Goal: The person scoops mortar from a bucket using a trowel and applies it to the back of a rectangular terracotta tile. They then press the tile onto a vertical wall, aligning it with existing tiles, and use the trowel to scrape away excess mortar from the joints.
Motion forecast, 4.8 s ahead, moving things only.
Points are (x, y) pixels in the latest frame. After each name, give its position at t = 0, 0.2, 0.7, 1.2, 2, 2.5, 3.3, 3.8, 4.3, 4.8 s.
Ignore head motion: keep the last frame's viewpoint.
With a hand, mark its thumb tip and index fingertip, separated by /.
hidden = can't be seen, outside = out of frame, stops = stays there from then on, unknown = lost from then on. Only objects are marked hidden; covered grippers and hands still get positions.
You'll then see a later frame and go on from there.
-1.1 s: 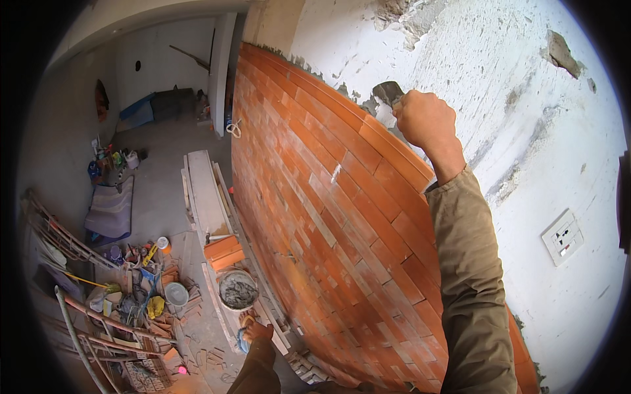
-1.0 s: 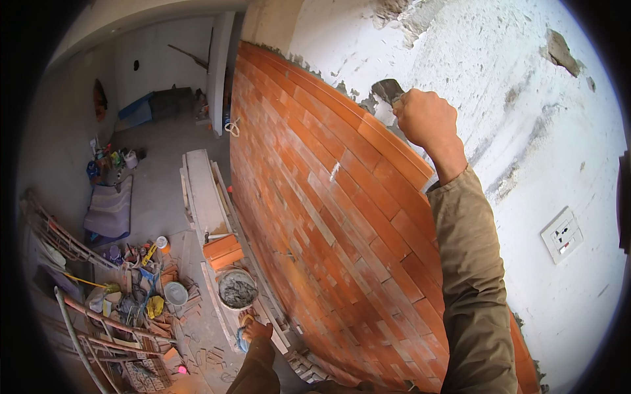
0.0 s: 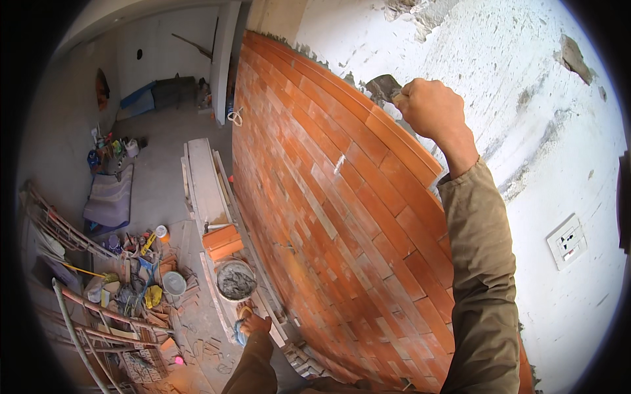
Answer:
metal trowel with wooden handle: (389, 91) (394, 94) (389, 95) (389, 94) (267, 189) (250, 282) (244, 294) (251, 278) (341, 130) (397, 68)
left hand: (269, 317)/(253, 318) (269, 318)/(253, 318) (268, 319)/(253, 318) (268, 321)/(252, 318) (267, 328)/(252, 329) (265, 337)/(251, 336) (263, 331)/(251, 333) (263, 331)/(250, 333) (264, 320)/(252, 315) (266, 314)/(250, 307)
right hand: (405, 100)/(411, 102) (408, 101)/(412, 102) (404, 99)/(409, 101) (411, 105)/(411, 107) (285, 204)/(289, 197) (251, 280)/(254, 279) (249, 288)/(255, 294) (268, 280)/(268, 282) (363, 169)/(370, 155) (419, 96)/(418, 96)

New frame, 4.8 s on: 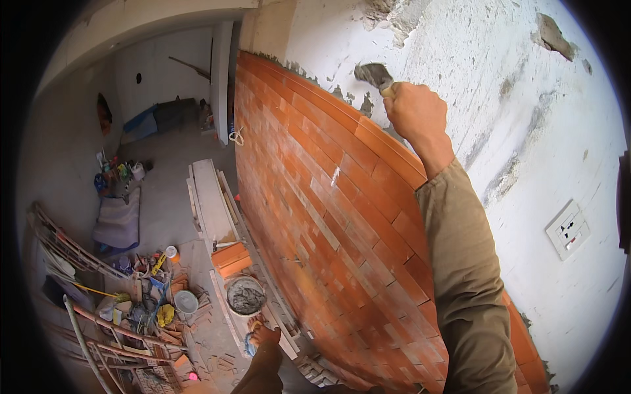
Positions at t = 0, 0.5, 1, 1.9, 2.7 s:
metal trowel with wooden handle: (380, 80) (374, 99) (368, 101) (367, 106) (269, 226)
left hand: (278, 327)/(262, 321) (281, 329)/(265, 329) (279, 330)/(263, 327) (282, 330)/(266, 331) (282, 335)/(268, 337)
right hand: (403, 105)/(403, 104) (395, 113)/(395, 114) (390, 114)/(390, 116) (387, 117)/(388, 118) (286, 241)/(287, 232)

